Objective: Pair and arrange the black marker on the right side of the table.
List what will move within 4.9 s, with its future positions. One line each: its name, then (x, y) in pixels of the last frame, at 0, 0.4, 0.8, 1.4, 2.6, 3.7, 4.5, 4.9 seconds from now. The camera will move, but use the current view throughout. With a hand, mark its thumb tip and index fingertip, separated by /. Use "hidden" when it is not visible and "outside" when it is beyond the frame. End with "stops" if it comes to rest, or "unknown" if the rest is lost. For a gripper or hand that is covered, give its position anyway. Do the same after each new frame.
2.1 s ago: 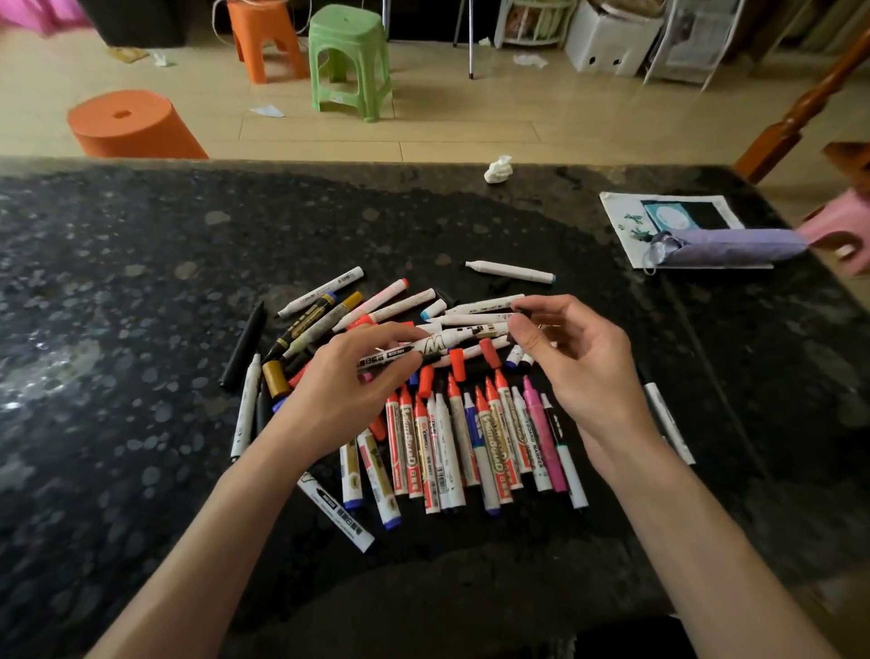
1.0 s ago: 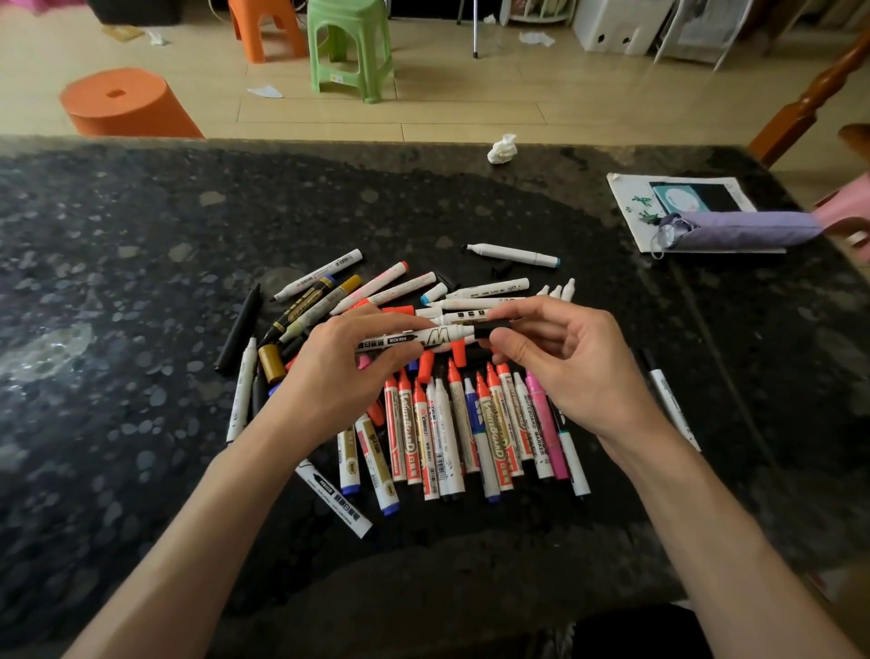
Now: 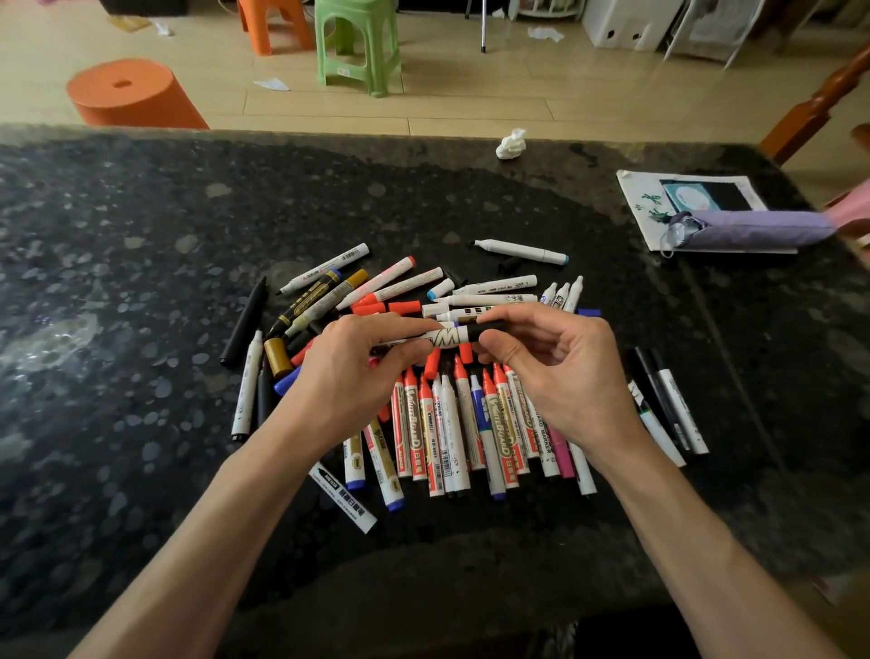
white marker with W logo: (421, 340) (485, 344) (574, 387) (654, 426) hidden (667, 417) stops
black marker cap: (485, 330) (556, 307) (593, 336) (628, 363) hidden (623, 364) stops
slim black-and-white marker: (582, 465) (582, 465) (582, 465) (582, 465) (582, 465) (582, 465) (578, 441) (606, 451)
left hand: (420, 338)/(438, 314) (475, 351)/(481, 312) (496, 355)/(510, 330) (492, 353)/(503, 327) (435, 309)/(450, 292) (454, 370)/(455, 351) (442, 355)/(450, 337) (438, 354)/(447, 337)
right hand: (486, 342)/(481, 316) (531, 311)/(516, 309) (603, 370)/(629, 374) (625, 383)/(655, 346) (514, 258)/(505, 248) (563, 432)/(578, 423) (562, 412)/(583, 417) (581, 428)/(599, 422)

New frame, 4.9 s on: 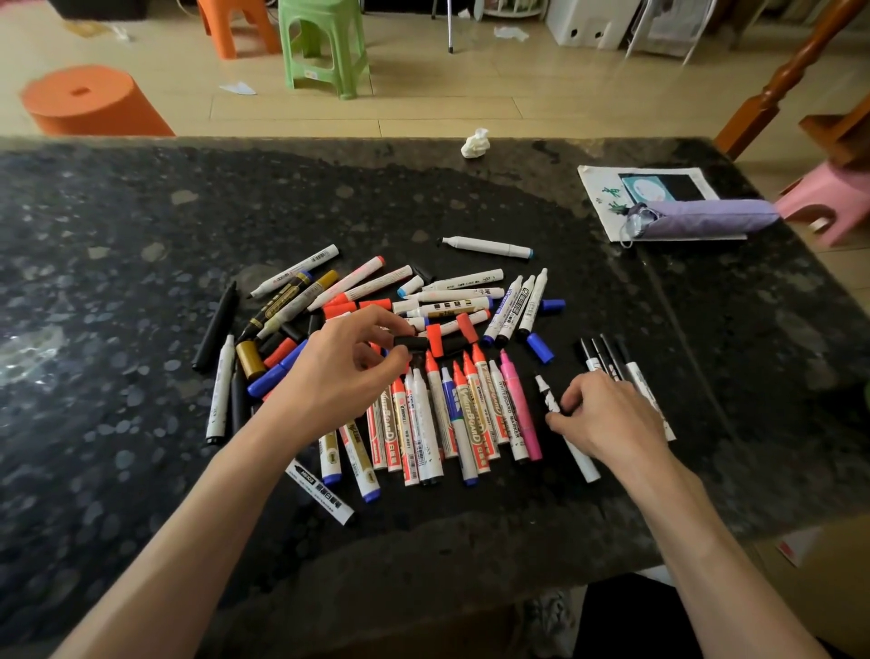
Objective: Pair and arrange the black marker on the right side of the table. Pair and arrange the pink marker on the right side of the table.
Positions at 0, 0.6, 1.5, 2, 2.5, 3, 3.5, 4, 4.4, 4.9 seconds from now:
slim black-and-white marker: (567, 431) (479, 341) (468, 345) (463, 349) (582, 375) hidden hidden hidden hidden hidden
small black marker cap: (412, 342) (411, 332) (424, 344) (422, 347) (565, 351) (570, 350) (558, 350) hidden hidden hidden
white marker with black tip: (508, 410) (508, 410) (508, 410) (508, 410) (508, 410) (508, 410) (511, 411) (498, 374) (409, 350) (368, 312)
left hand: (404, 347)/(413, 330) (392, 332)/(410, 321) (407, 345)/(428, 326) (406, 348)/(434, 329) (434, 356)/(442, 315) (414, 342)/(427, 312) (405, 342)/(422, 315) (428, 355)/(442, 340) (421, 344)/(421, 375) (376, 308)/(377, 345)
right hand: (548, 412)/(565, 405) (480, 350)/(468, 320) (475, 350)/(467, 322) (470, 353)/(464, 328) (573, 376)/(591, 365) (571, 372)/(580, 360) (501, 419)/(518, 406) (487, 387)/(500, 383) (494, 378)/(504, 359) (510, 356)/(510, 336)

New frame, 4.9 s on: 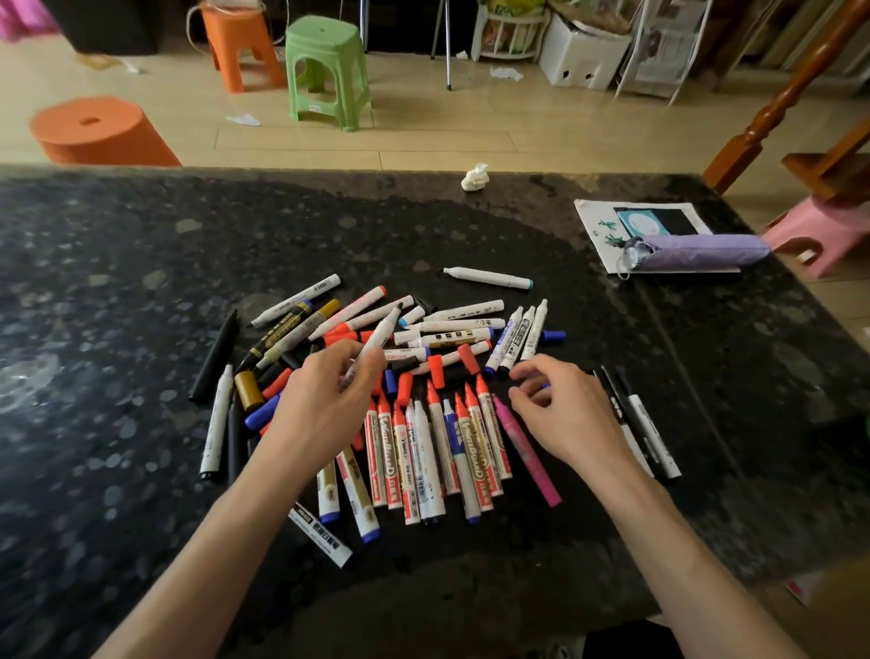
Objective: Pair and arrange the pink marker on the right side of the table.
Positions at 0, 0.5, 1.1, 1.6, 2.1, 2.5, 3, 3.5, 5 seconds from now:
white marker with black tip: (372, 345) (339, 341) (371, 364) (390, 373) (391, 378) (394, 380) (393, 377) (394, 378) (420, 386)
black marker cap: hidden hidden (472, 355) (486, 370) (472, 368) (474, 373) (485, 357) (477, 365) (482, 353)
left hand: (379, 341)/(379, 378) (356, 334)/(365, 366) (383, 363)/(391, 365) (396, 376)/(400, 364) (400, 380)/(406, 365) (402, 380)/(406, 368) (404, 379)/(404, 363) (405, 379)/(408, 366) (438, 390)/(446, 369)
right hand: (513, 389)/(512, 369) (454, 376)/(448, 352) (476, 356)/(460, 339) (485, 374)/(464, 350) (474, 374)/(463, 358) (464, 384)/(452, 362) (484, 372)/(484, 352) (481, 374)/(481, 360) (459, 364)/(452, 360)

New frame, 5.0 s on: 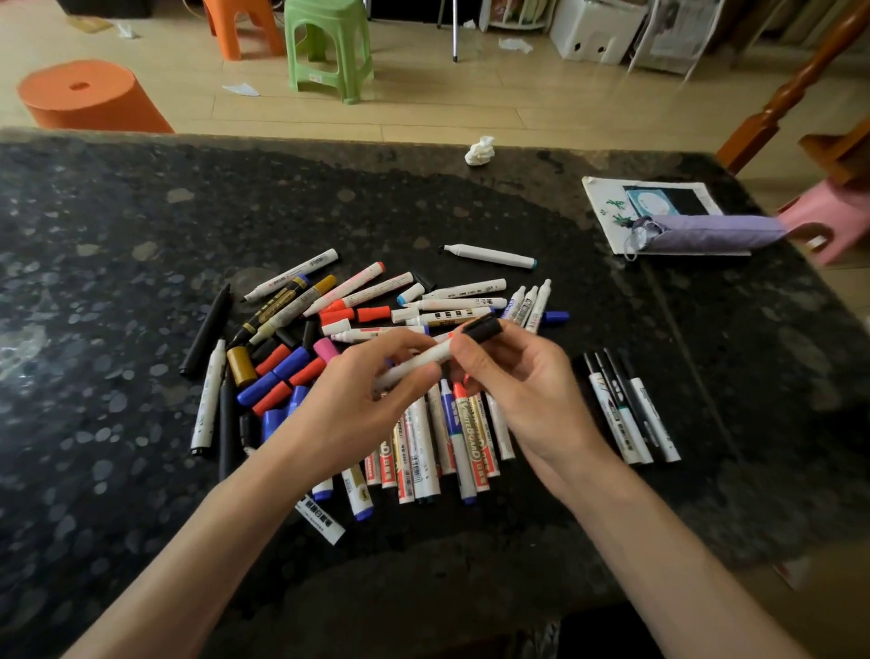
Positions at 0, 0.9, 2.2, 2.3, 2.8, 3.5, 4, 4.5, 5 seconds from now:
white marker with black tip: (417, 363) (599, 420) stops
black marker cap: (483, 330) (574, 364) stops
black marker with red end: hidden hidden (431, 429) (431, 429) (431, 429) (434, 413) (444, 391) (442, 352) (336, 338)
left hand: (436, 369)/(445, 347) (407, 352)/(422, 335) (376, 337)/(391, 322) (376, 337)/(391, 321) (323, 317)/(345, 308) (326, 368)/(322, 342) (324, 353)/(328, 340) (329, 366)/(326, 345) (343, 316)/(358, 334)
right hand: (459, 342)/(452, 338) (571, 364)/(589, 366) (430, 418)/(455, 415) (427, 416)/(451, 407) (412, 425)/(429, 425) (427, 428)/(450, 452) (444, 391)/(451, 389) (466, 369)/(454, 369) (401, 339)/(393, 342)

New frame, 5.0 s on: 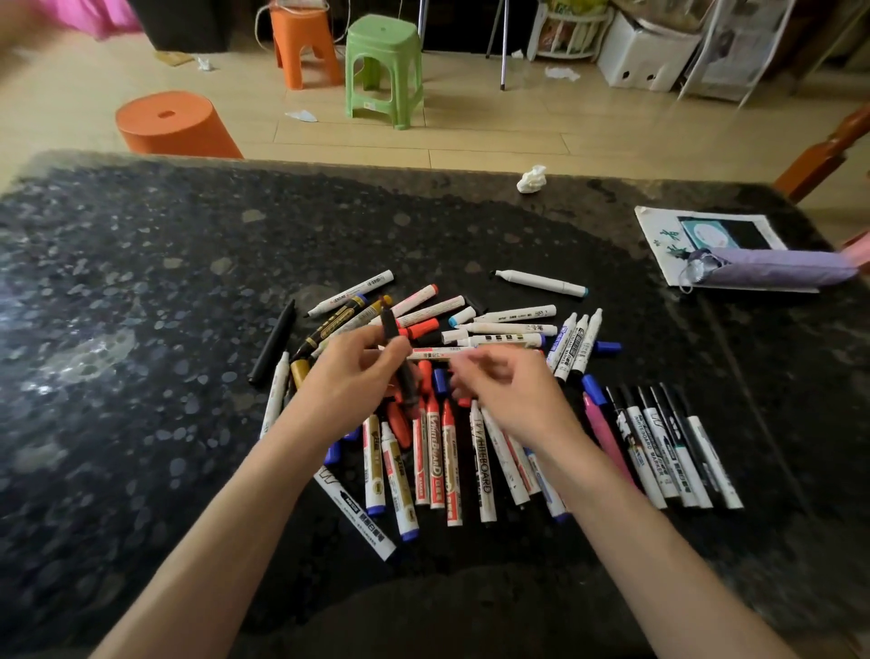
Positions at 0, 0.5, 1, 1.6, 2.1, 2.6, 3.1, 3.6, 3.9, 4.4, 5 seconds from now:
black marker with red end: (400, 359) (381, 349) (412, 364) (425, 381) (422, 386) (322, 347) (314, 389) (299, 388) (315, 380) (372, 386) (390, 386)
long black marker cap: hidden hidden (499, 344) (482, 375) (477, 383) (493, 401) hidden hidden hidden hidden hidden
dark red marker cap: (398, 424) (398, 424) (398, 424) (398, 424) (398, 424) (398, 424) (398, 424) (395, 413) (417, 396) (457, 391) (450, 387)
left hand: (405, 337)/(417, 355) (405, 341)/(418, 339) (419, 359)/(435, 351) (438, 381)/(458, 369) (435, 379)/(458, 395) (314, 341)/(324, 354) (338, 386)/(344, 382) (312, 389)/(323, 384) (322, 383)/(337, 372) (378, 389)/(394, 380) (407, 388)/(423, 378)
right hand: (456, 362)/(449, 365) (473, 289)/(477, 288) (515, 344)/(510, 331) (510, 380)/(509, 364) (503, 384)/(500, 364) (488, 409)/(487, 392) (411, 422)/(414, 403) (383, 414)/(404, 414) (405, 403)/(421, 408) (464, 394)/(453, 376) (464, 386)/(451, 375)

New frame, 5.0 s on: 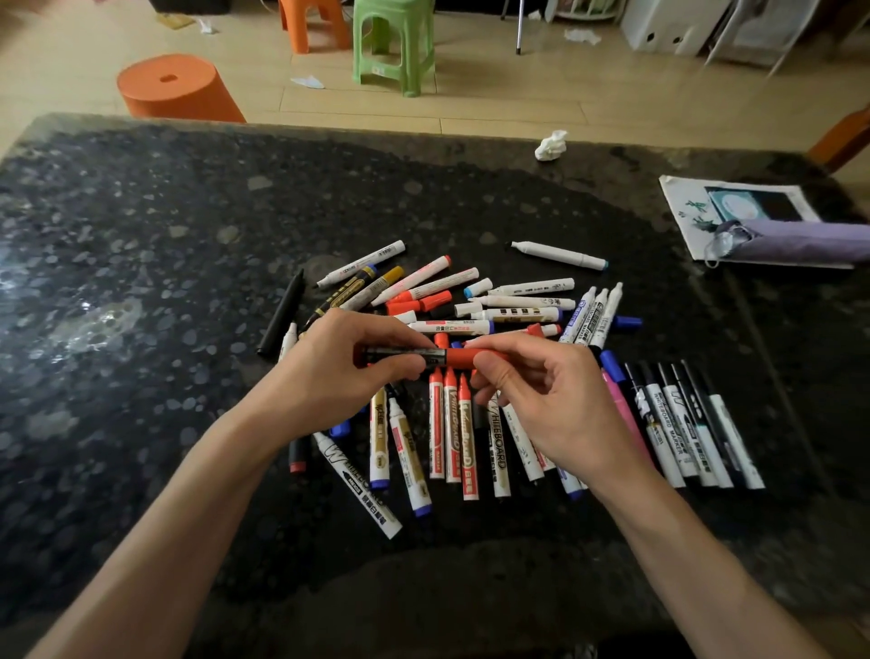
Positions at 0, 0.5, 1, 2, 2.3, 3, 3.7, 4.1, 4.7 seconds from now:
black marker with red end: (405, 356) (491, 335) (717, 425) (753, 442) stops
dark red marker cap: (466, 359) (562, 319) (692, 354) (725, 387) (715, 382) (720, 389) stops
pink marker: (621, 412) (621, 412) (621, 412) (621, 412) (621, 412) (612, 418) (364, 296) (333, 307) (378, 328)
pink marker cap: (396, 345) (396, 345) (396, 345) (396, 345) (396, 345) (396, 345) (396, 345) (395, 344) (481, 319)
left hand: (421, 360)/(437, 350) (487, 381)/(478, 315) (496, 371)/(503, 335) (526, 364)/(542, 342) (522, 358)/(539, 338) (494, 344)/(504, 328) (365, 310)/(366, 327) (331, 311)/(334, 332) (377, 331)/(386, 336)
right hand: (480, 359)/(467, 347) (546, 321)/(533, 316) (684, 362)/(691, 357) (731, 395)/(730, 389) (718, 387)/(721, 385) (588, 374)/(606, 383) (464, 337)/(462, 323) (390, 333)/(405, 338) (481, 322)/(480, 304)

